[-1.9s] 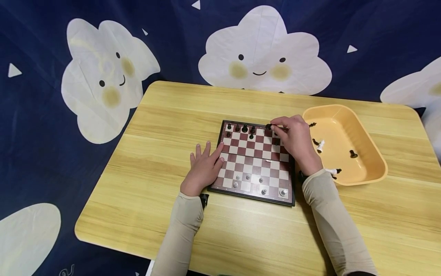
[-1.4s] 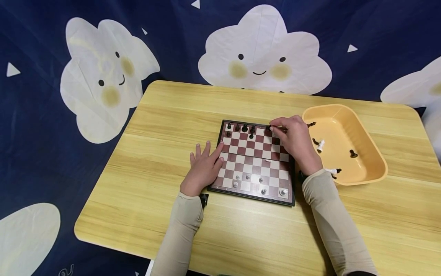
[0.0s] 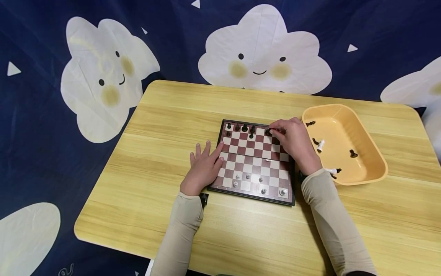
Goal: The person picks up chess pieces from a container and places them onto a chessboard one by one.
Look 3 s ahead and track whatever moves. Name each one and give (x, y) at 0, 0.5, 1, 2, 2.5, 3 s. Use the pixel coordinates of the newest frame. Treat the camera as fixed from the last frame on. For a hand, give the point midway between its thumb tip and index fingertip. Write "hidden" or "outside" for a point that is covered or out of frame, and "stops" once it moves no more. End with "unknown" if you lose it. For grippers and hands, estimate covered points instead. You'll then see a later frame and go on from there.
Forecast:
right hand: (270, 129) (270, 129) (269, 128) (338, 117) (326, 127) (314, 128)

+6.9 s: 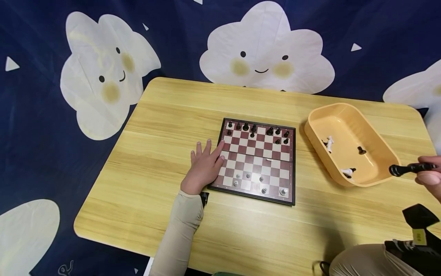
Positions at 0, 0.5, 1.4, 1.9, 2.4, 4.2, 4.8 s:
tall black chess piece: hidden hidden (373, 167) (380, 172) hidden (338, 147) (317, 137)

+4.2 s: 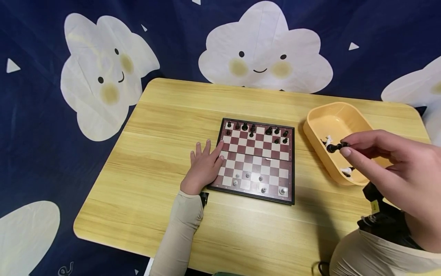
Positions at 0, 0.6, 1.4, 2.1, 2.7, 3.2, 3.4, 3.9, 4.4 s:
tall black chess piece: (336, 146) (316, 137) (274, 129) (270, 129) (267, 129) (266, 129) (266, 129) (262, 127) (261, 127)
right hand: (345, 147) (321, 138) (277, 129) (271, 128) (268, 128) (268, 127) (267, 126) (264, 125) (262, 124)

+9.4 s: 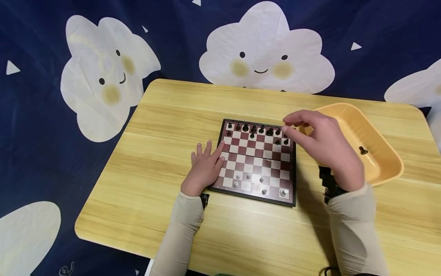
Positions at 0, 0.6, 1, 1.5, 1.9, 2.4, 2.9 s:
right hand: (284, 128) (365, 183) (366, 184) (359, 185) (357, 181) (354, 170) (377, 144)

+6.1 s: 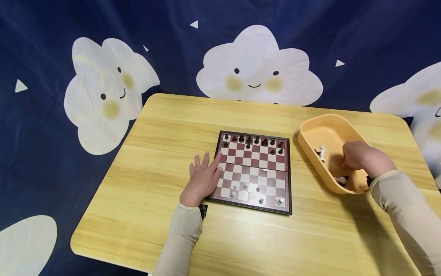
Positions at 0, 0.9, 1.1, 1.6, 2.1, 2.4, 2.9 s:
black chess pawn: hidden hidden hidden (345, 131) (328, 123) (317, 126) (299, 129)

